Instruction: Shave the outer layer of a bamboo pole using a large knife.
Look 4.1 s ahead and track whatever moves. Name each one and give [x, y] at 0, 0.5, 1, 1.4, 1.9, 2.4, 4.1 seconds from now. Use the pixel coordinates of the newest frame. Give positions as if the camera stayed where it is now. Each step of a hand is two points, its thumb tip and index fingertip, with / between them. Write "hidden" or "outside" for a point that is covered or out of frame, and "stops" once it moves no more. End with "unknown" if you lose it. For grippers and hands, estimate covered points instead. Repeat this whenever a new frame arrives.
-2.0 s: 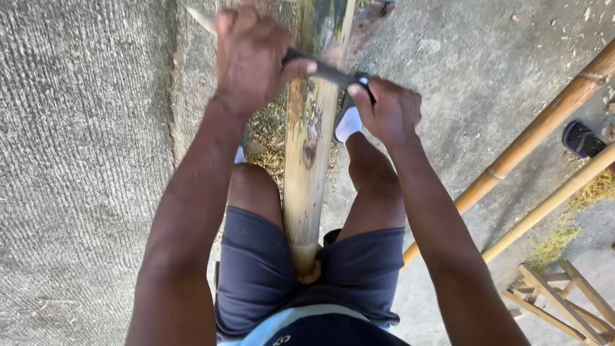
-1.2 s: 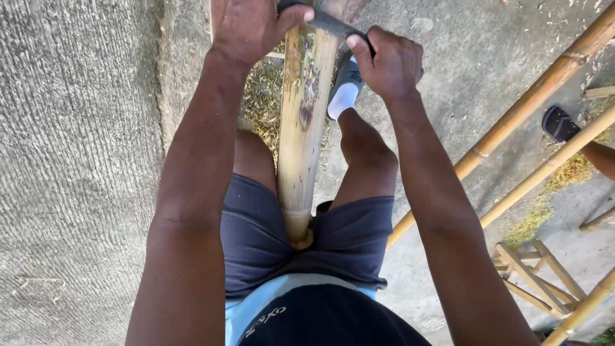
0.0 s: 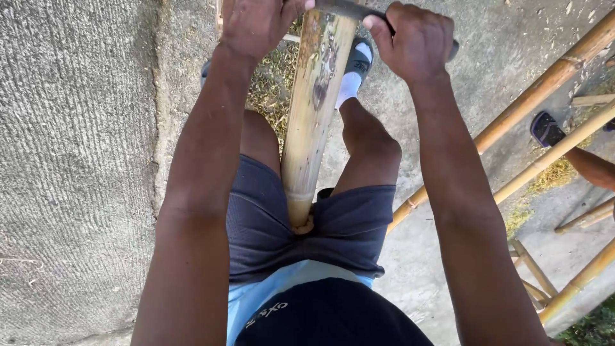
large knife with black handle: [336, 7] [326, 55] [346, 27] [340, 44] [337, 34] [343, 4] [349, 9]
right hand: [370, 24]/[397, 36] [361, 68]/[385, 79] [391, 39]/[405, 36] [399, 28]/[423, 39] [396, 13]/[416, 18] unknown

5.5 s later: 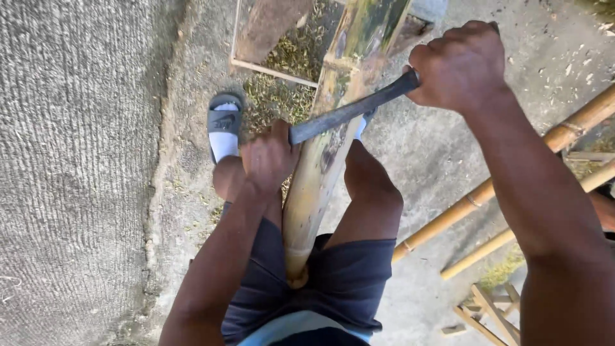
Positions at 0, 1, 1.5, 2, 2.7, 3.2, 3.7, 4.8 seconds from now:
large knife with black handle: [360, 108] [361, 114] [360, 102] [343, 115] [347, 114] [341, 120] [342, 118] [353, 99]
left hand: [293, 124]/[286, 122] [289, 121]/[286, 111] [278, 116]/[275, 110] [269, 92]/[266, 99] [281, 72]/[273, 80] [290, 78]/[279, 86] [298, 68]/[281, 81] [309, 53]/[294, 64]
right hand: [420, 65]/[431, 58] [427, 79]/[437, 75] [422, 93]/[434, 101] [410, 104]/[423, 116] [407, 119]/[417, 128] [387, 131]/[396, 137] [390, 127]/[400, 140] [392, 108]/[400, 118]

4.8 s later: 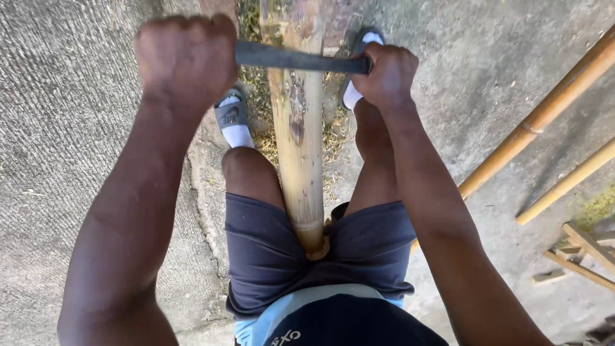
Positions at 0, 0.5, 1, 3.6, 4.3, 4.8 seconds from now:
large knife with black handle: [293, 60] [304, 47] [310, 29] outside [294, 3] [297, 33]
left hand: [215, 31]/[203, 48] [221, 65]/[219, 73] [232, 65]/[228, 68] [262, 32]/[234, 13] [259, 9]/outside [260, 24]/[240, 12]
right hand: [353, 52]/[365, 61] [381, 28]/[387, 15] outside [323, 1]/[358, 16] [335, 29]/[365, 40] [335, 34]/[367, 45]

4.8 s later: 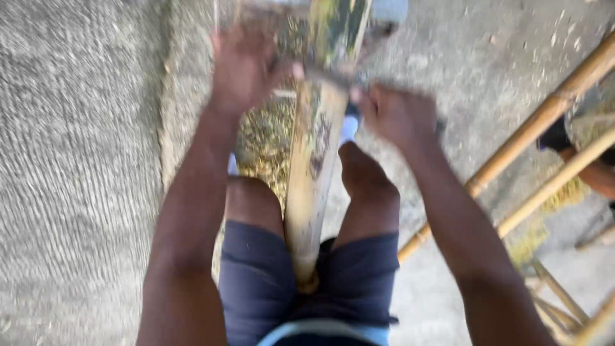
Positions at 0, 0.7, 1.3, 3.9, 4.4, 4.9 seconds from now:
large knife with black handle: [325, 77] [330, 44] [324, 138] [341, 65] [342, 64] [339, 54]
right hand: [356, 83]/[379, 95] [358, 76]/[382, 90] [351, 148]/[368, 155] [365, 76]/[388, 82] [369, 81]/[389, 94] [370, 74]/[389, 89]

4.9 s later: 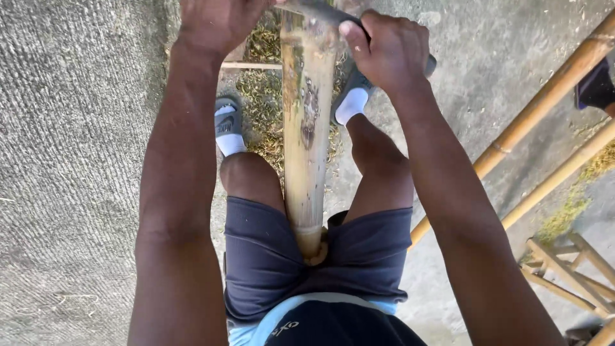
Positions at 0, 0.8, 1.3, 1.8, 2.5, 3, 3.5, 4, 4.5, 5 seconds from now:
large knife with black handle: [312, 10] [332, 9] [317, 91] [323, 118] [319, 133] [323, 49] [337, 8] [350, 31] [364, 33] [358, 26]
thick partly shaved bamboo pole: [307, 115] [307, 115] [307, 115] [307, 115] [307, 115] [307, 115] [316, 98] [317, 99] [327, 97] [323, 89]
left hand: outside/[270, 4] [276, 18]/[260, 12] [305, 91]/[279, 74] [311, 123]/[284, 113] [308, 135]/[282, 120] [323, 220]/[310, 192] [322, 267]/[305, 257] [300, 257]/[293, 258] [286, 224]/[282, 226] [332, 182]/[322, 157]
right hand: [347, 28]/[371, 43] [350, 18]/[367, 24] [349, 108]/[371, 116] [350, 132]/[370, 138] [345, 148]/[358, 151] [351, 82]/[360, 92] [302, 83]/[359, 42] [304, 97]/[339, 61] [315, 108]/[340, 73] [316, 100]/[339, 67]

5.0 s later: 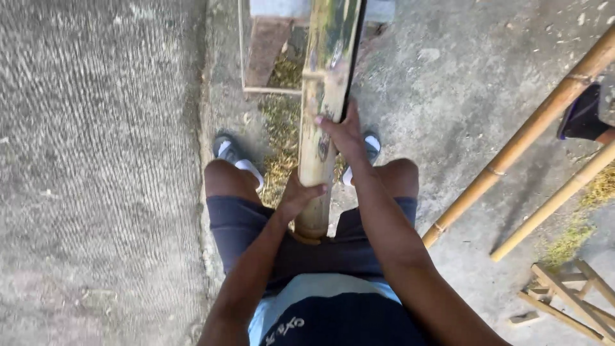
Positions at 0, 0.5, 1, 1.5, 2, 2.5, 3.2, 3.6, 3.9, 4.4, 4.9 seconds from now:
large knife with black handle: [354, 62] [343, 58] [358, 70] [334, 135] [338, 124] [325, 151] [322, 80] [317, 140] [319, 109] [322, 100] [327, 95]
thick partly shaved bamboo pole: [324, 111] [313, 104] [322, 109] [325, 114] [315, 106] stops
left hand: [328, 188]/[321, 168] [329, 179]/[297, 165] [328, 182]/[300, 156] [334, 192]/[290, 155] [336, 163]/[318, 106] [286, 138]/[279, 130] [271, 72]/[265, 77] [286, 131]/[267, 141] [280, 98]/[269, 105] [287, 89]/[265, 100] [290, 85]/[274, 93]
right hand: [318, 118]/[337, 93] [319, 107]/[335, 101] [323, 115]/[347, 107] [351, 160]/[358, 151] [353, 141]/[367, 130] [340, 160]/[364, 154] [337, 93]/[369, 87] [331, 152]/[354, 146] [335, 118]/[360, 113] [335, 112]/[363, 107] [343, 109]/[368, 105]

